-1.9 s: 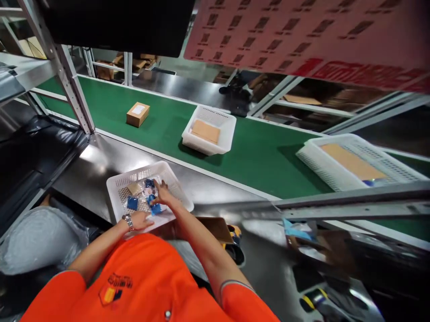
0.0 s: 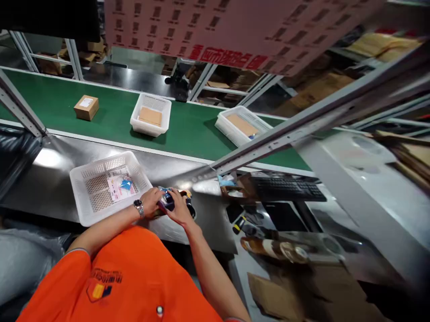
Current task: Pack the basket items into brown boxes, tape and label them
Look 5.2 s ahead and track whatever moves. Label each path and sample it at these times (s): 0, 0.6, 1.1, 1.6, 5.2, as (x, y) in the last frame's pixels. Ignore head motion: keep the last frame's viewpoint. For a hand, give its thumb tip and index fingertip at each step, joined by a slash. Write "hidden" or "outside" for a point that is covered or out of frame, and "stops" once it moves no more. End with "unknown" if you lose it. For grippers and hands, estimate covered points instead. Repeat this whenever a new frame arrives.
brown cardboard box: (159, 208) (165, 209) (162, 212) (160, 213) (138, 207)
bunch of bagged blue parts: (167, 199) (162, 213) (158, 216) (158, 216) hidden
pink printed packet with blue part: (122, 186) (122, 186) (122, 186) (125, 186) (140, 209)
left hand: (160, 205)/(166, 195) (151, 214)/(165, 207) (144, 204)/(151, 199) (120, 184)/(117, 181) (135, 213)/(137, 203)
right hand: (163, 206)/(164, 192) (168, 210)/(164, 212) (164, 190)/(165, 187) (168, 210)/(163, 205) (144, 208)/(146, 201)

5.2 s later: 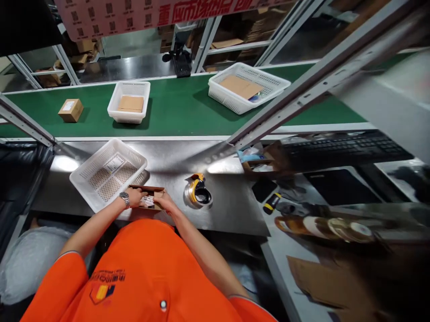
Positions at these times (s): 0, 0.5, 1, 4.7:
yellow tape dispenser: (198, 191) (198, 191) (198, 191) (164, 198)
right hand: (152, 200)/(154, 192) (149, 200)/(155, 194) (149, 202)/(155, 195) (166, 205)/(165, 197)

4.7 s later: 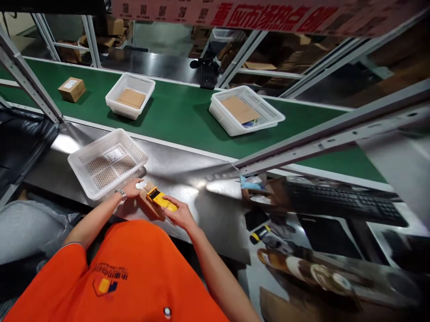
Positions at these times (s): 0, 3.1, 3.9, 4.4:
brown cardboard box: (148, 202) (161, 182) (168, 181) (168, 181)
yellow tape dispenser: (160, 200) (208, 209) stops
white shipping label: (115, 154) (116, 169) (170, 214) (191, 207)
left hand: (142, 192)/(145, 184) (112, 176)/(113, 175) (155, 196)/(165, 200) (184, 215)/(177, 213)
right hand: (161, 208)/(161, 199) (162, 187)/(169, 184) (163, 205)/(164, 212) unknown

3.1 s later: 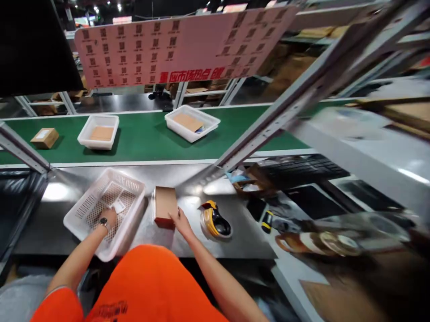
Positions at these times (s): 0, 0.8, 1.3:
white shipping label: (118, 207) (178, 235) (194, 222)
left hand: (115, 215)/(115, 213) (166, 224)/(176, 225) (200, 236)/(193, 235)
right hand: (168, 211)/(172, 205) (177, 231)/(180, 238) unknown

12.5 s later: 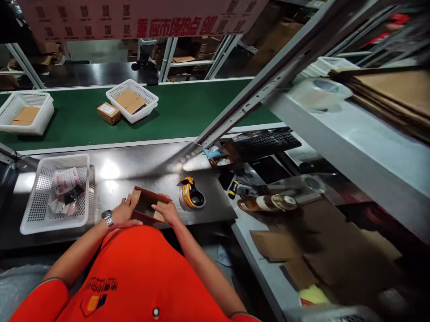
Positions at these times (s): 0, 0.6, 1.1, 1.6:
yellow tape dispenser: (191, 193) (191, 193) (191, 195) (172, 198)
left hand: (142, 221)/(138, 198) (146, 200)/(134, 184) (145, 200)/(142, 194) (143, 194)/(143, 197)
right hand: (152, 204)/(157, 196) (160, 205)/(160, 195) (181, 199)/(193, 193) (179, 193)/(171, 192)

